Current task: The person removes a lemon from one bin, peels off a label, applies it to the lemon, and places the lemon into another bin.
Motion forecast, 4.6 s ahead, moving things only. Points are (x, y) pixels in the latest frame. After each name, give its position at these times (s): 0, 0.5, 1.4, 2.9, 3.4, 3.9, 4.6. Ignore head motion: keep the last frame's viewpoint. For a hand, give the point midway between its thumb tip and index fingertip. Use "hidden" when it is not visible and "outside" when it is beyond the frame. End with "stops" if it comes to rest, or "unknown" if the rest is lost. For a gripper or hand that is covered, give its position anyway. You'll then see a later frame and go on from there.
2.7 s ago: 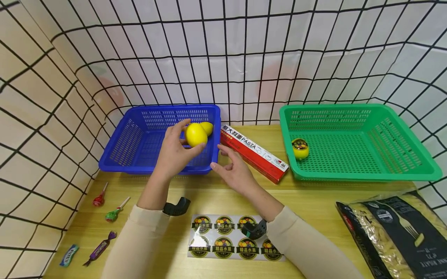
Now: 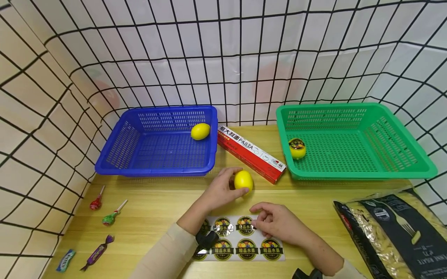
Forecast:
yellow lemon: (243, 181) (254, 188) stops
round black and gold sticker: (245, 226) (245, 226) (251, 220) (247, 215) (247, 205) stops
left hand: (248, 179) (243, 181) (245, 221) (244, 219) (245, 212) (243, 209) (242, 203)
right hand: (253, 217) (254, 216) (255, 215) (257, 212) (258, 210) (255, 210) (258, 207)

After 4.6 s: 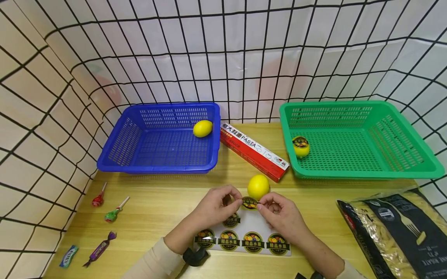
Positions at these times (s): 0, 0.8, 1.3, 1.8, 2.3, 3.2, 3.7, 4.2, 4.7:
round black and gold sticker: (249, 202) (260, 181) (260, 180) (260, 181) (259, 181) (259, 182) stops
left hand: (244, 202) (255, 174) (255, 174) (256, 175) (255, 175) (255, 175) (255, 177) (257, 179) (256, 183)
right hand: (261, 206) (271, 183) stops

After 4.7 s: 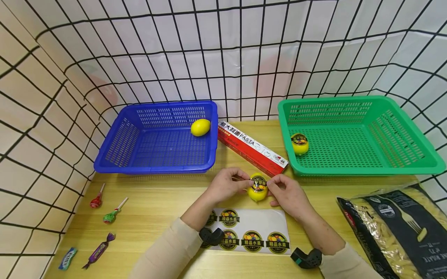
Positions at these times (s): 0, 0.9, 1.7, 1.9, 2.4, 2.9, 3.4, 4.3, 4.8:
yellow lemon: (258, 190) (260, 178) (270, 188) (271, 189) (270, 189) (269, 191) (261, 192) (260, 194) (259, 197)
round black and gold sticker: (258, 184) (261, 180) (274, 188) (275, 190) (270, 192) (271, 194) (264, 196) (261, 197) (261, 199)
left hand: (255, 182) (258, 175) (267, 186) (267, 187) (267, 186) (268, 187) (266, 187) (258, 188) (261, 193)
right hand: (270, 183) (274, 180) (268, 180) (270, 181) (273, 179) (280, 176) (270, 180) (267, 182) (259, 191)

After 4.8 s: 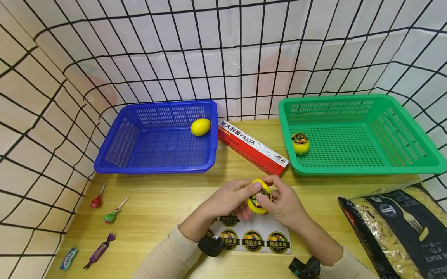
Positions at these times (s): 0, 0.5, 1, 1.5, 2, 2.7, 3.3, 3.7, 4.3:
yellow lemon: (259, 197) (260, 197) (258, 197) (256, 192) (256, 184) (262, 188) (261, 188) (260, 189) (272, 182)
round black and gold sticker: (261, 198) (263, 200) (260, 193) (256, 189) (257, 185) (263, 190) (265, 192) (265, 194) (277, 185)
left hand: (262, 193) (262, 195) (260, 191) (258, 187) (257, 180) (263, 192) (263, 183) (264, 189) (273, 179)
right hand: (259, 191) (256, 198) (258, 192) (259, 187) (266, 181) (273, 178) (279, 179) (307, 178) (356, 166)

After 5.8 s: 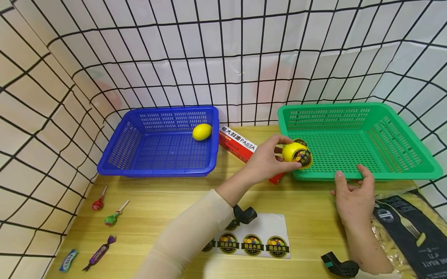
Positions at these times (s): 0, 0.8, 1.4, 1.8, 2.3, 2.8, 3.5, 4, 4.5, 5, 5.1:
yellow lemon: (297, 156) (307, 157) (307, 159) (306, 162) (311, 167) stops
round black and gold sticker: (302, 158) (315, 160) (315, 162) stops
left hand: (299, 154) (314, 157) (314, 158) (311, 157) (290, 165) (253, 166) (206, 107) (208, 105) (210, 121) (210, 128) (209, 129)
right hand: (351, 167) (350, 166) (351, 168) (351, 168) (349, 169) (283, 180) (225, 169) (213, 158) stops

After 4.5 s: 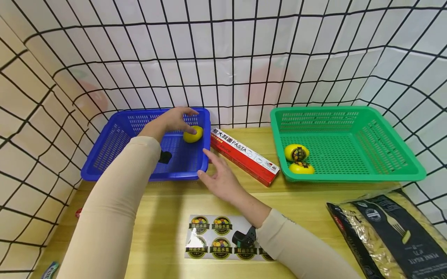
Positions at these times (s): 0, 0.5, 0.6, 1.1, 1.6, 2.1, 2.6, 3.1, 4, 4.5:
yellow lemon: (193, 134) (194, 133) (194, 134) (195, 133) (195, 133) (195, 134) (192, 131) (195, 122) (193, 152) (210, 190)
left hand: (201, 123) (201, 130) (201, 131) (200, 133) (199, 132) (199, 134) (197, 131) (201, 124) (197, 153) (219, 190)
right hand: (203, 159) (204, 159) (204, 159) (205, 160) (205, 160) (205, 160) (205, 160) (205, 159) (213, 170) (236, 198)

